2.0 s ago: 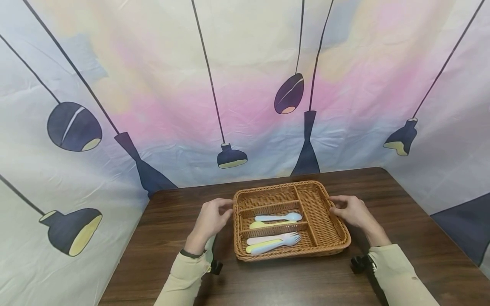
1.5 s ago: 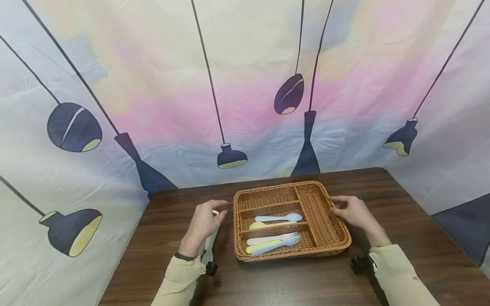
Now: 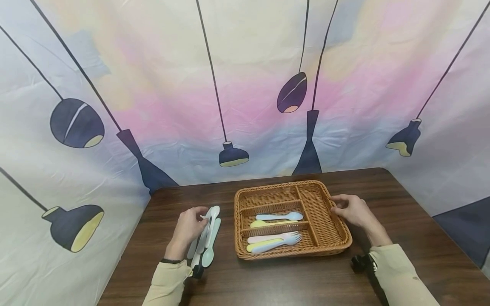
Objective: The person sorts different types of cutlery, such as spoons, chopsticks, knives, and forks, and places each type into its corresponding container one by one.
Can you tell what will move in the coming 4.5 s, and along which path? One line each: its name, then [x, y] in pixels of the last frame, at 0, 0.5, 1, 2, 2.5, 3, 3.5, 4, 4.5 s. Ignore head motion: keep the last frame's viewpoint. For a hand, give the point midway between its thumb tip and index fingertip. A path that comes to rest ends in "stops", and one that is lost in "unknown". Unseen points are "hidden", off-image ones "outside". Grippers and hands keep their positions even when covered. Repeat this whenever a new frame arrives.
pale green plastic spoon: [211, 241] [211, 241] [211, 241] [213, 241] [213, 241] [213, 242] [216, 234] [214, 232] [213, 223]
left hand: [201, 215] [207, 221] [211, 225] [212, 230] [212, 232] [212, 232] [212, 232] [211, 228] [209, 221]

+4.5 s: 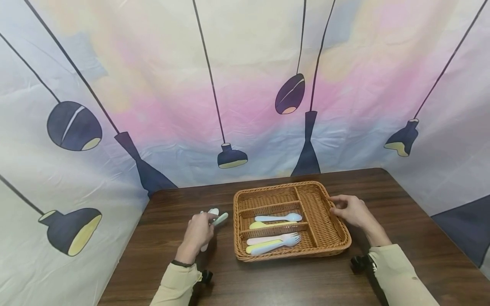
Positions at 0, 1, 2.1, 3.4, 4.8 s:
pale green plastic spoon: [212, 224] [220, 210] [234, 204] [255, 202] [266, 221]
left hand: [209, 223] [217, 207] [231, 202] [256, 201] [262, 201]

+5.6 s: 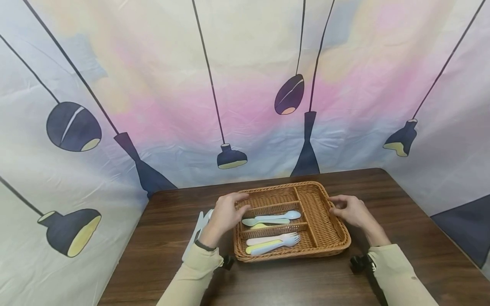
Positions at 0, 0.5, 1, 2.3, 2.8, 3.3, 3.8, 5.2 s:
white plastic spoon: [209, 229] [209, 229] [209, 229] [209, 229] [209, 229] [211, 230] [213, 229] [216, 217]
left hand: [244, 201] [228, 203] [214, 208] [208, 220] [208, 224] [207, 227] [207, 231] [212, 216]

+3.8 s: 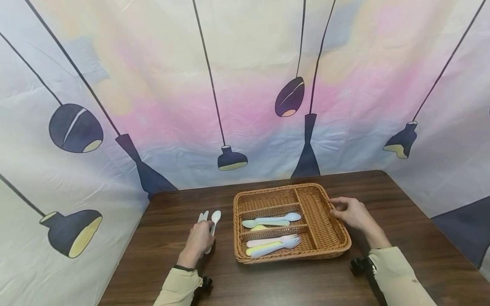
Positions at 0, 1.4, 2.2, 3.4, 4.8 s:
white plastic spoon: [213, 230] [217, 218] [233, 202] [257, 203] [275, 219]
left hand: [207, 232] [212, 218] [228, 201] [253, 204] [259, 205]

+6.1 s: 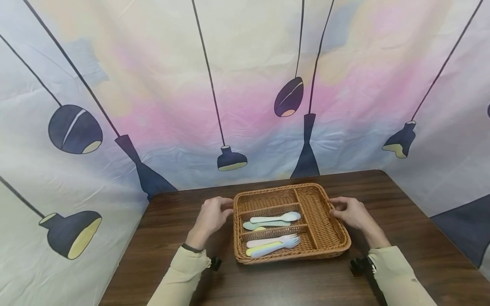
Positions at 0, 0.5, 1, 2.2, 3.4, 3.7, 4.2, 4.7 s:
pale gray-green plastic knife: [200, 230] [200, 230] [200, 230] [200, 230] [194, 232] [193, 232] [198, 221] [204, 211]
left hand: [226, 206] [211, 212] [201, 214] [187, 233] [183, 239] [182, 236] [187, 225] [194, 216]

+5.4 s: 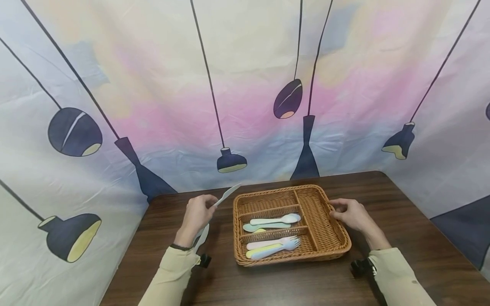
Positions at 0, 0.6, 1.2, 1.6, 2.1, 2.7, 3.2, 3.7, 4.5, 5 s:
pale gray-green plastic knife: [218, 202] [231, 195] [241, 192] [247, 191] [256, 191] [263, 193] hidden hidden hidden hidden
left hand: [211, 205] [222, 200] [232, 196] [236, 195] [246, 195] [253, 196] [253, 195] [251, 196] [244, 197] [239, 200]

